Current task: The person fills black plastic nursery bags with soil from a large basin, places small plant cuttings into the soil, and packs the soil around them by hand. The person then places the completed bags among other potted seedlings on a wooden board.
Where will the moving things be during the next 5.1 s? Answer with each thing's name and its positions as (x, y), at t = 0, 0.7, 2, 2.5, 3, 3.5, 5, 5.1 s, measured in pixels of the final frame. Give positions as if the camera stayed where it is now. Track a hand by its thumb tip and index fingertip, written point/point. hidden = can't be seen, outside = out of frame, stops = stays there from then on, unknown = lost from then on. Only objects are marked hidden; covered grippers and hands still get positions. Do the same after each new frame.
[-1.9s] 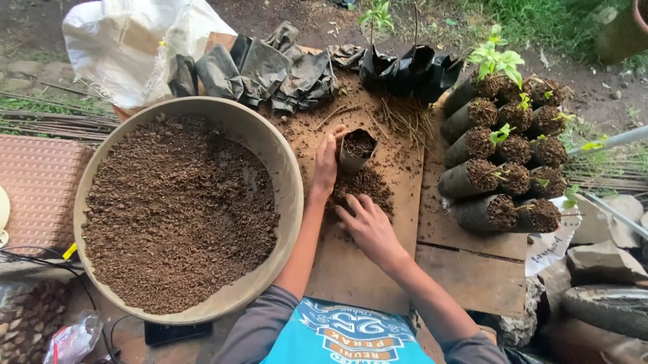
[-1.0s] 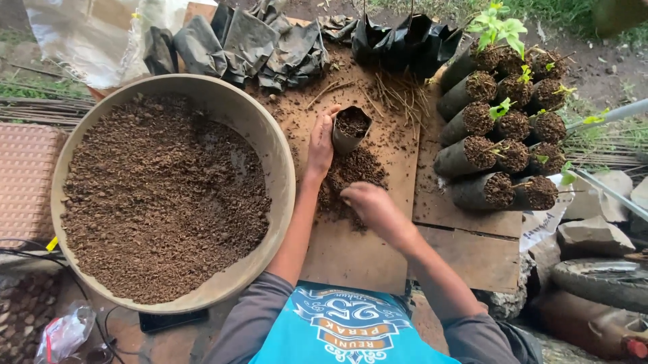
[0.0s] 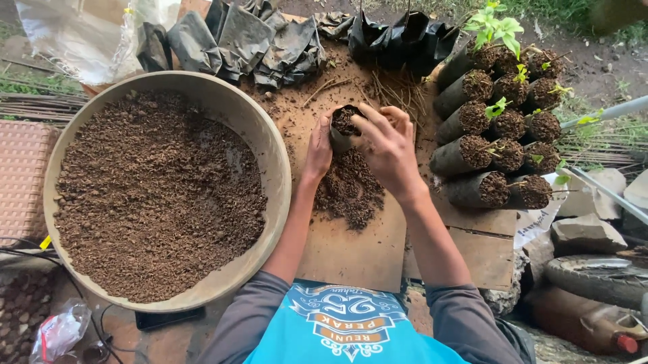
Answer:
left hand: (324, 117)/(342, 103) (324, 123)/(336, 114) (328, 121)/(332, 112) (323, 126)/(334, 115) (318, 123)/(329, 112) (326, 123)/(336, 108) (328, 120)/(335, 111) (326, 123)/(332, 115)
right hand: (353, 137)/(353, 118) (339, 141)/(342, 110) (350, 205)/(339, 194) (356, 131)/(353, 120) (339, 141)/(343, 112) (330, 147)/(333, 113) (355, 202)/(345, 193) (351, 195)/(343, 189)

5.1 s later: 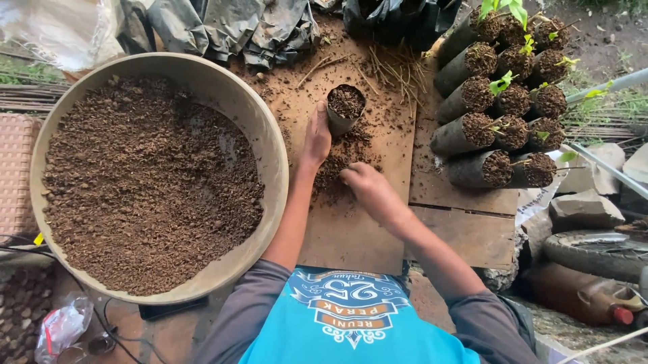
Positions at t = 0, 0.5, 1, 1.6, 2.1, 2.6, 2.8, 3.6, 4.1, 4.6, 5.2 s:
left hand: (321, 105)/(326, 96) (327, 104)/(336, 90) (320, 105)/(328, 92) (315, 117)/(332, 79) (316, 118)/(330, 80) (313, 117)/(332, 79) (347, 127)/(335, 83) (355, 135)/(339, 99) (355, 133)/(342, 98) (358, 128)/(342, 96) (357, 128)/(337, 91)
right hand: (349, 179)/(340, 174) (351, 96)/(341, 81) (329, 124)/(340, 83) (339, 127)/(341, 85) (336, 136)/(337, 97) (341, 132)/(337, 94) (357, 129)/(348, 85) (341, 131)/(341, 99) (341, 130)/(342, 102) (378, 56)/(384, 53) (406, 35)/(407, 35)

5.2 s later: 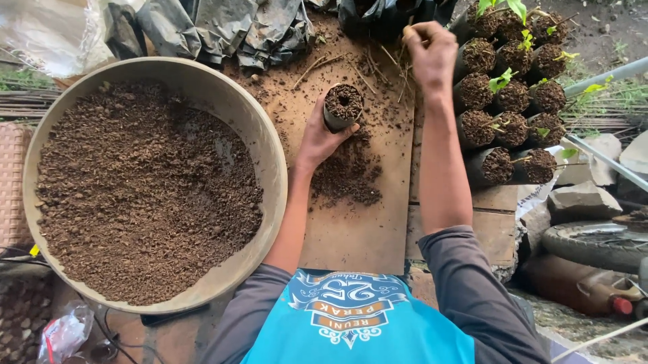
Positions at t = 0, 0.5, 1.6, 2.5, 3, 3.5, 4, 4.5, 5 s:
small cutting with green bud: hidden hidden (397, 79) (398, 64) (361, 68) (353, 83) (347, 95) stops
left hand: (358, 127)/(337, 90) (359, 128)/(339, 95) (359, 129)/(340, 93) (359, 130)/(340, 96) (359, 128)/(340, 95) (359, 128)/(341, 97) (358, 128)/(340, 90) (360, 132)/(334, 82) (296, 109)/(320, 86)
right hand: (407, 32)/(407, 31) (436, 17)/(441, 12) (397, 77)/(399, 77) (386, 84)/(390, 72) (347, 91)/(351, 78) (342, 98)/(348, 88) (346, 100)/(348, 90) (380, 135)/(374, 124) (347, 175)/(332, 166)

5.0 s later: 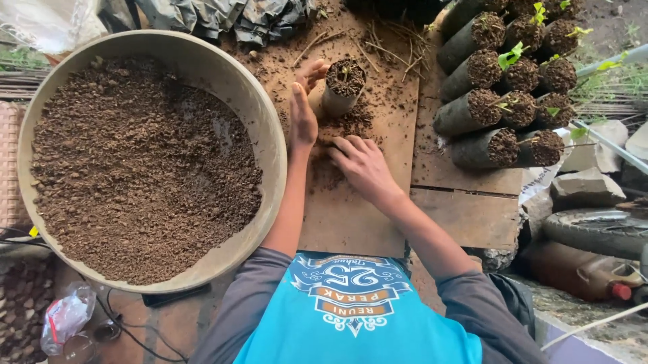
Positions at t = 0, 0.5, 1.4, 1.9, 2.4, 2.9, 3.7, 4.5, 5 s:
left hand: (295, 86)/(321, 63) (341, 107)/(336, 71) (337, 103)/(333, 67) (338, 101)/(335, 65) (293, 85)/(318, 57) (275, 84)/(302, 60) (313, 92)/(330, 53) (324, 106)/(332, 61) (331, 104)/(340, 69)
right hand: (347, 158)/(332, 148) (369, 178)/(349, 162) (373, 78)/(374, 46) (367, 96)/(360, 54) (392, 85)/(378, 75) (309, 160)/(309, 127) (355, 175)/(344, 171) (368, 74)/(371, 36) (389, 91)/(377, 34)

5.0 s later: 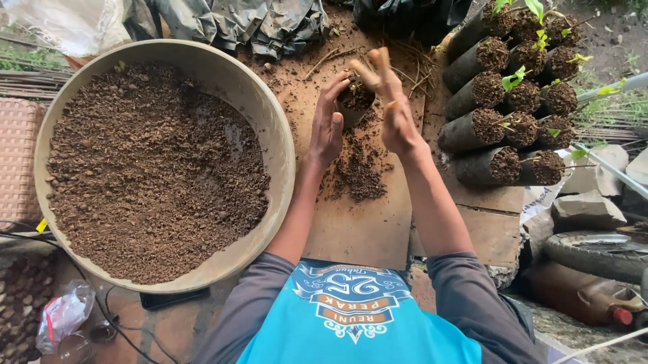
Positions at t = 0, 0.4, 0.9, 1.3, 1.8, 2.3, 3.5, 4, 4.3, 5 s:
left hand: (337, 114)/(347, 81) (339, 111)/(345, 77) (361, 113)/(345, 73) (367, 117)/(339, 75) (365, 120)/(342, 81) (360, 127)/(333, 77) (318, 77)/(327, 62) (328, 103)/(336, 66) (336, 115)/(341, 78) (342, 100)/(338, 69)
right hand: (394, 103)/(383, 49) (363, 127)/(373, 68) (374, 117)/(380, 62) (379, 111)/(379, 55) (379, 105)/(374, 62) (351, 114)/(372, 64) (350, 181)/(349, 167) (358, 190)/(348, 180) (365, 160)/(358, 152) (380, 100)/(396, 61)

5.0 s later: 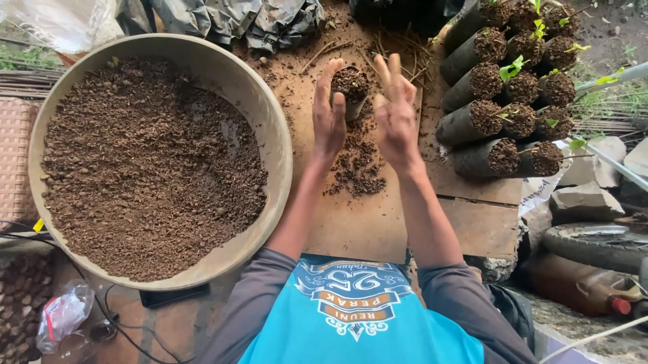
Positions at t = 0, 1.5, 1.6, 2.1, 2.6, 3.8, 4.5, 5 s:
black soil-filled nursery bag: (349, 92) (351, 92) (352, 95) (352, 97) (356, 99) (317, 84) (314, 81) (319, 85)
small cutting with green bud: (350, 80) (353, 72) (353, 74) (355, 77) (359, 77) (317, 67) (312, 65) (318, 67)
left hand: (340, 94)/(337, 63) (332, 78)/(348, 65) (346, 72)/(349, 66) (337, 71)/(334, 61) (347, 78)/(351, 69) (344, 91)/(306, 68) (342, 88)/(300, 67) (346, 91)/(313, 74)
right hand: (379, 95)/(395, 55) (373, 69)/(366, 48) (365, 61)/(360, 43) (345, 67)/(349, 44) (347, 68)/(345, 49) (353, 141)/(350, 132) (333, 208)/(323, 170) (352, 187)/(350, 150)

